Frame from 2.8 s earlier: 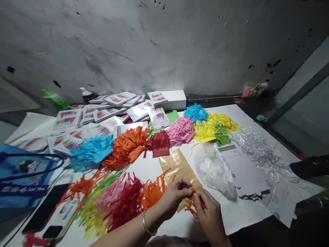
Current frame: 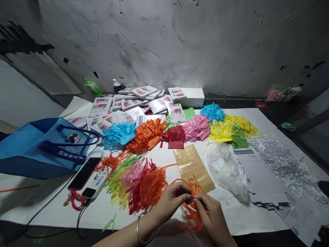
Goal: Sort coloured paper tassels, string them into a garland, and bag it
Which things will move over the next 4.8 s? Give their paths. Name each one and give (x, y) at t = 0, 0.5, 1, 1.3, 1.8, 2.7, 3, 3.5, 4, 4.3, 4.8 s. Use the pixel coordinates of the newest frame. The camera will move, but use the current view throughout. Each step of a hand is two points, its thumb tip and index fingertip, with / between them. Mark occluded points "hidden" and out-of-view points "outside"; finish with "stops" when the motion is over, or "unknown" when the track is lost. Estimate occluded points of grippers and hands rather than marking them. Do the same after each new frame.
orange paper tassel: (193, 206) (190, 210) (178, 214) (116, 185) (107, 173) stops
orange paper tassel: (153, 184) (153, 184) (153, 184) (147, 190) (168, 185) (176, 197) (177, 196) (181, 193) (176, 191) (177, 188) (178, 186)
left hand: (192, 197)/(192, 194) (185, 204)/(190, 201) (165, 200)/(165, 204) (88, 165)/(92, 168) (161, 191)/(162, 194) (167, 205)/(170, 196) (166, 207)/(170, 191) (174, 201)/(175, 201) (167, 188)/(168, 193) (169, 182)/(168, 186) (169, 183)/(168, 182)
right hand: (196, 199)/(192, 205) (190, 207)/(188, 208) (176, 205)/(171, 205) (143, 202)/(145, 189) (174, 194)/(173, 198) (182, 204)/(177, 201) (185, 203)/(182, 199) (194, 189)/(197, 179) (184, 187)/(182, 190) (183, 181)/(182, 184) (181, 191)/(177, 190)

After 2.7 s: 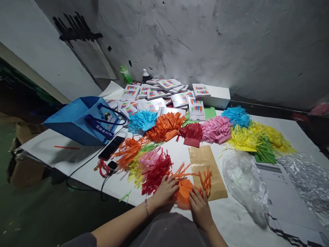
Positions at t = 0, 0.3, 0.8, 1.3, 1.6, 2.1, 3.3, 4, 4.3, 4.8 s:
orange paper tassel: (185, 191) (186, 191) (191, 189) (186, 186) (187, 183) (188, 182) (192, 182) (193, 186) (191, 184) (191, 183)
left hand: (176, 196)/(180, 188) (175, 197)/(181, 184) (183, 195)/(184, 195) (179, 180)/(179, 185) (180, 175)/(179, 179) (181, 177)/(180, 175) (180, 185)/(181, 182) (188, 188)/(189, 188) (185, 180)/(185, 183) (187, 181)/(185, 178)
right hand: (191, 200)/(186, 196) (194, 200)/(191, 196) (206, 190)/(211, 182) (195, 184)/(192, 187) (195, 178)/(194, 181) (192, 188)/(188, 186) (208, 189)/(201, 181) (199, 192)/(195, 189) (199, 181)/(198, 183) (196, 186)/(194, 186)

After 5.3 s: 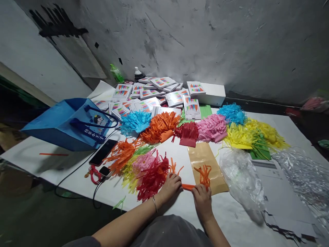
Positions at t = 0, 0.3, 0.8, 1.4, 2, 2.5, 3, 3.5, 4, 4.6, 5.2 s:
orange paper tassel: (188, 187) (189, 186) (187, 185) (187, 189) (185, 188) (186, 189) (184, 203) (185, 205) (189, 208) (211, 202) (217, 198)
left hand: (184, 188)/(181, 188) (182, 184)/(181, 185) (183, 185)/(184, 182) (181, 189)/(182, 190) (180, 184)/(181, 186) (186, 189)/(183, 191) (192, 200)/(188, 203) (192, 206)/(189, 207) (201, 201)/(198, 199) (216, 190)/(211, 194) (233, 167)/(235, 171)
right hand: (194, 189)/(191, 190) (199, 185)/(197, 186) (189, 187)/(188, 189) (195, 191)/(193, 191) (191, 190)/(187, 191) (189, 189)/(187, 191) (198, 200)/(190, 195) (198, 207)/(190, 200) (200, 203)/(198, 198) (211, 199)/(207, 193) unknown

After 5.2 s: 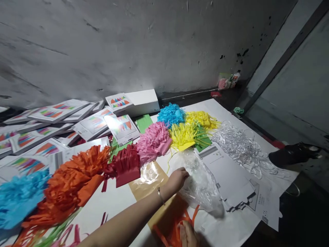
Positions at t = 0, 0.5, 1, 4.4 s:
orange paper tassel: outside (179, 234) outside outside
left hand: (186, 179)/(189, 181) (183, 179)/(185, 181) outside/(152, 242) outside

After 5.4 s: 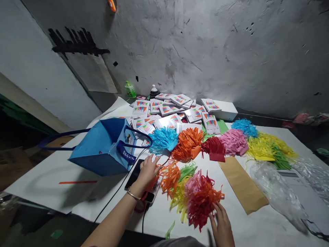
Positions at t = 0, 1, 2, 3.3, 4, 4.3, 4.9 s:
orange paper tassel: (208, 196) (211, 181) stops
clump of orange paper strips: (152, 183) (154, 173) stops
stack of blue fringed paper: (163, 140) (164, 139) (237, 201) (225, 215) (225, 214) (226, 214) (223, 212)
left hand: (161, 165)/(161, 159) (172, 150)/(174, 143) (240, 193)/(233, 185) (238, 199)/(235, 198) (235, 199)/(235, 198) stops
right hand: (212, 213)/(213, 204) (222, 177)/(222, 173) (234, 192)/(234, 197) (240, 202)/(233, 199) (239, 200)/(238, 205) stops

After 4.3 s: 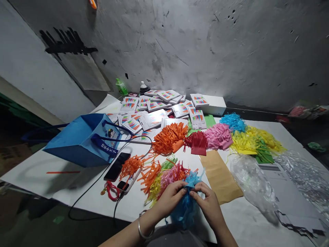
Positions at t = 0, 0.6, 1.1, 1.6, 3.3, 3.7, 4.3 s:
stack of blue fringed paper: (186, 204) (186, 203) (186, 203) (187, 204) (149, 134) stops
blue fringed paper sheet: hidden hidden hidden hidden hidden (203, 190) (212, 189)
left hand: (189, 190)/(192, 190) (188, 190)/(192, 190) (189, 189)/(193, 190) (187, 192)/(193, 187) (140, 127)/(141, 127) (196, 199)/(200, 178) (215, 196)/(209, 177)
right hand: (191, 191)/(192, 195) (190, 191)/(192, 195) (191, 190)/(194, 196) (197, 188)/(197, 190) unknown

